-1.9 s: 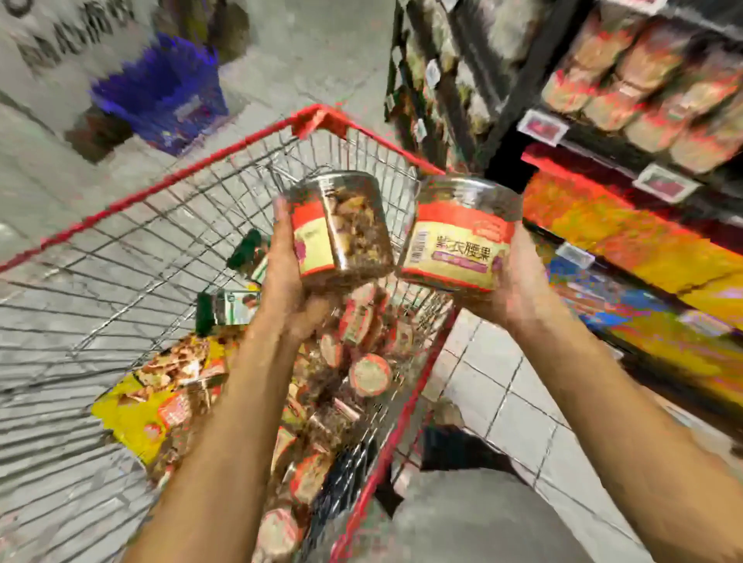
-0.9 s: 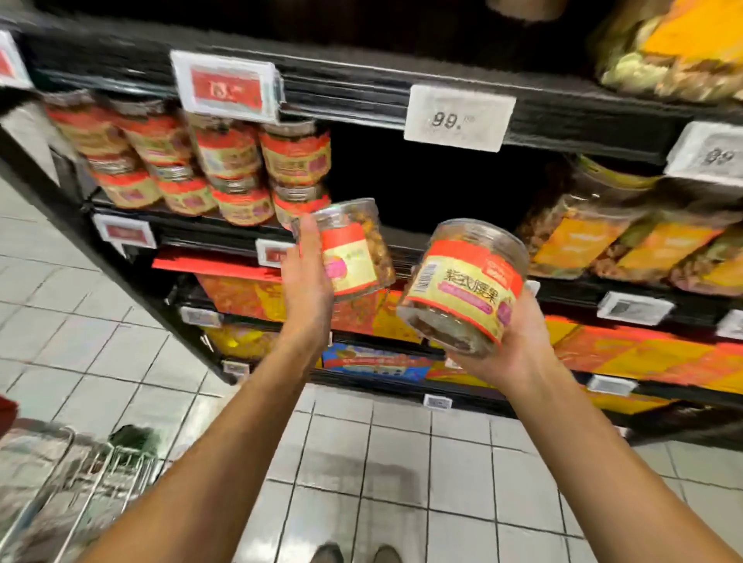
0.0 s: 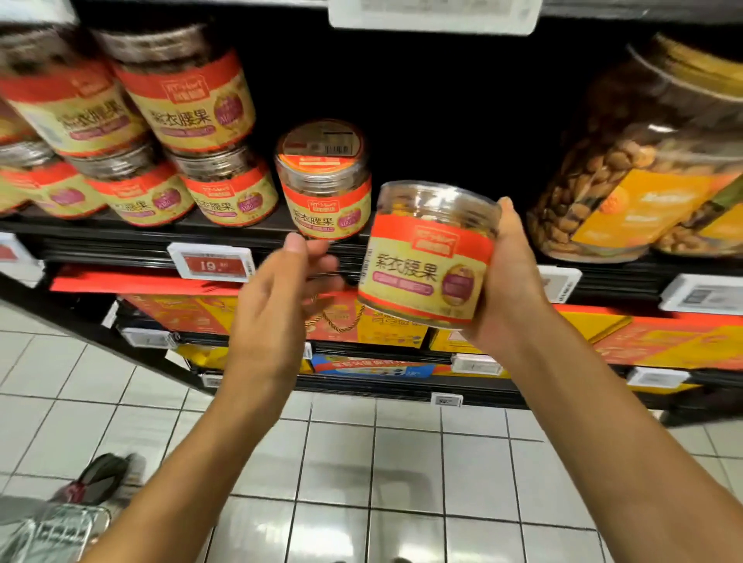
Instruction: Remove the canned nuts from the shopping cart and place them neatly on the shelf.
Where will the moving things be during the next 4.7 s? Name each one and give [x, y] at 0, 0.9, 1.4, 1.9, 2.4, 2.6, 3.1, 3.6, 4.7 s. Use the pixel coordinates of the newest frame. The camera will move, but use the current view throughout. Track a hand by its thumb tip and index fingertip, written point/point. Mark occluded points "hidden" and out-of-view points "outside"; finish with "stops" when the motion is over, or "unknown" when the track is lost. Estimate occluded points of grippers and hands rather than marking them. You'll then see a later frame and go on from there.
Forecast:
cashew jar with red and yellow label: [428, 254] [279, 140] [325, 106] [296, 99] [294, 101] stops
left hand: [300, 231]/[336, 246] [132, 114]/[239, 88] [217, 130]/[259, 122] [237, 159]/[257, 137] [251, 159]/[260, 135] [205, 176]/[220, 157] unknown
right hand: [492, 198]/[418, 216] [410, 150]/[351, 143] [413, 126]/[393, 134] [378, 123]/[358, 132] [367, 121]/[336, 125] [363, 148]/[346, 176] unknown

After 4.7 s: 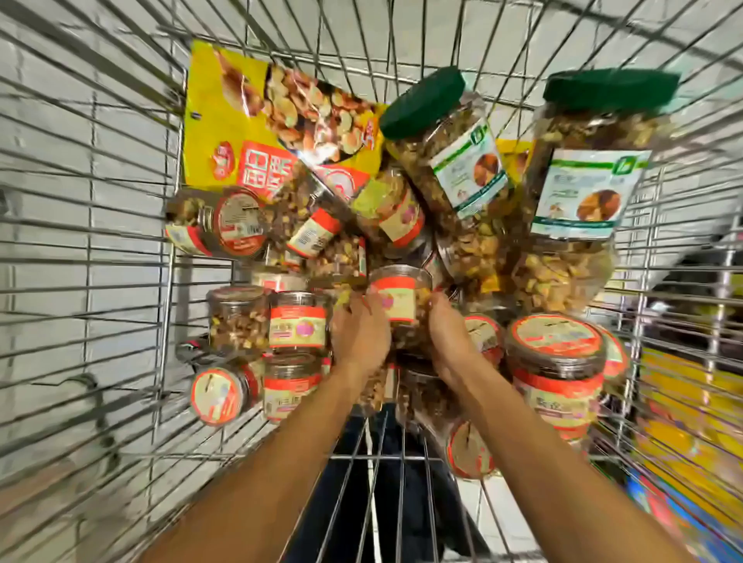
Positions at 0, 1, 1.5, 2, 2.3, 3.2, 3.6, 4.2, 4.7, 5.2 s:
cashew jar with red and yellow label: [306, 216] [320, 187] [583, 220] hidden hidden outside outside outside stops
cashew jar with red and yellow label: [401, 304] [405, 296] outside hidden hidden outside outside outside outside hidden
left hand: [367, 296]/[364, 297] [351, 199]/[307, 166] unknown
right hand: [432, 302]/[405, 304] [466, 257]/[394, 269] unknown

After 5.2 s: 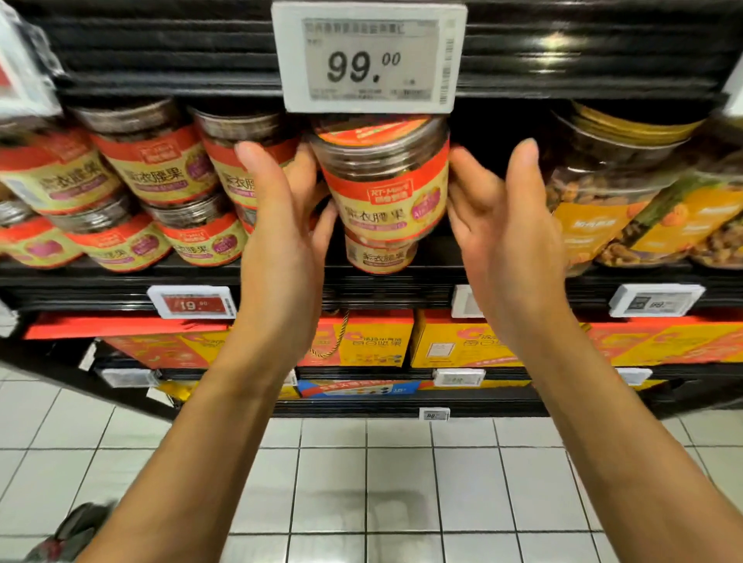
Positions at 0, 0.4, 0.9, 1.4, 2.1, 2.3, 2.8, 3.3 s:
cashew jar with red and yellow label: [384, 180] [385, 160] [367, 154] [368, 158] stops
left hand: [252, 152]/[338, 129] [303, 183]/[339, 160] [315, 216]/[333, 192] [338, 238]/[330, 211] unknown
right hand: [495, 152]/[427, 157] [465, 177]/[429, 179] [429, 173]/[380, 188] [433, 170]/[393, 175] unknown

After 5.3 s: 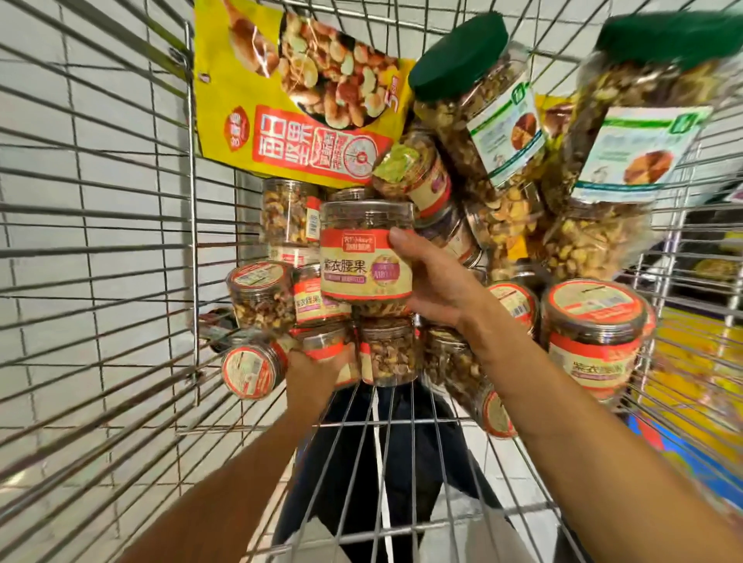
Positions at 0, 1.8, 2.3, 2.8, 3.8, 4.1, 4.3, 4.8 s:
cashew jar with red and yellow label: [326, 353] outside outside outside outside outside stops
cashew jar with red and yellow label: [367, 257] outside outside outside hidden hidden outside outside
left hand: [346, 345]/[314, 348] outside outside outside unknown
right hand: [393, 246]/[352, 244] outside unknown

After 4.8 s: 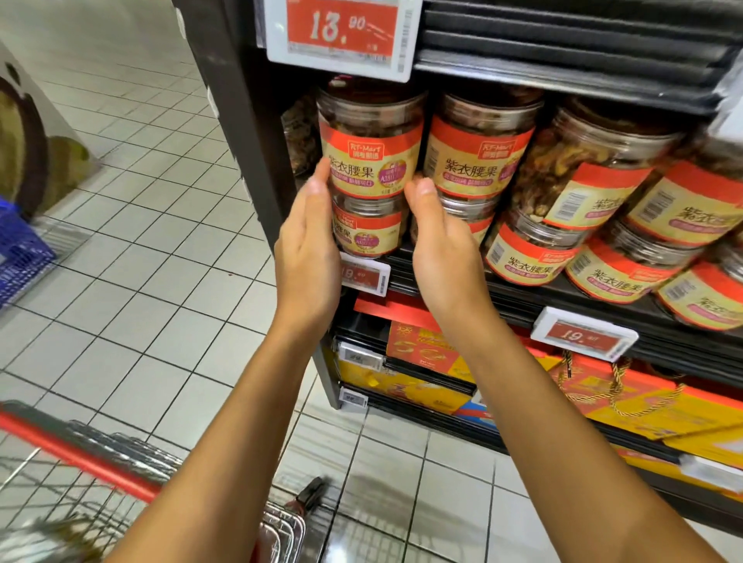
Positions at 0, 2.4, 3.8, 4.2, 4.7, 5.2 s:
left hand: [313, 177]/[338, 154] outside outside outside unknown
right hand: [420, 182]/[389, 176] outside outside outside unknown

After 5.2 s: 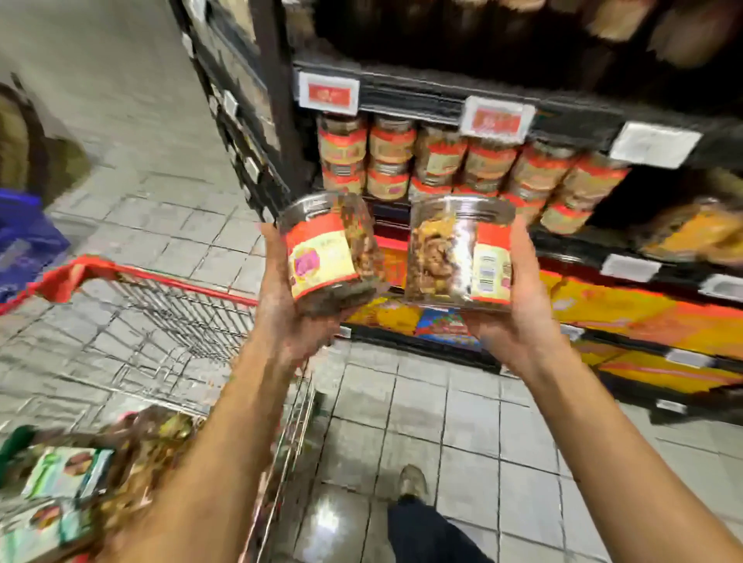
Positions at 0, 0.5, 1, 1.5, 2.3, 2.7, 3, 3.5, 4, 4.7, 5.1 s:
cashew jar with red and yellow label: [332, 253] [405, 214] [379, 192] [386, 185] stops
cashew jar with red and yellow label: [460, 252] [487, 209] [443, 210] [431, 226] [433, 220] [425, 204] [391, 182] [394, 154] [389, 143] stops
left hand: [275, 225]/[356, 229] [384, 186]/[413, 197] [398, 185]/[367, 178] [404, 186]/[364, 172] [393, 217]/[386, 192] [377, 183]/[394, 187] [389, 160]/[381, 165] [358, 142]/[374, 134] [359, 155]/[365, 139] [349, 191]/[361, 186] [140, 436]/[177, 414]
right hand: [508, 216]/[447, 231] [517, 190]/[471, 201] [471, 195]/[439, 199] [456, 208]/[427, 211] [461, 207]/[431, 205] [445, 185]/[424, 188] [450, 178]/[415, 170] [428, 179]/[412, 167] [416, 164]/[405, 158] [406, 177]/[386, 193] [245, 328]/[221, 355]

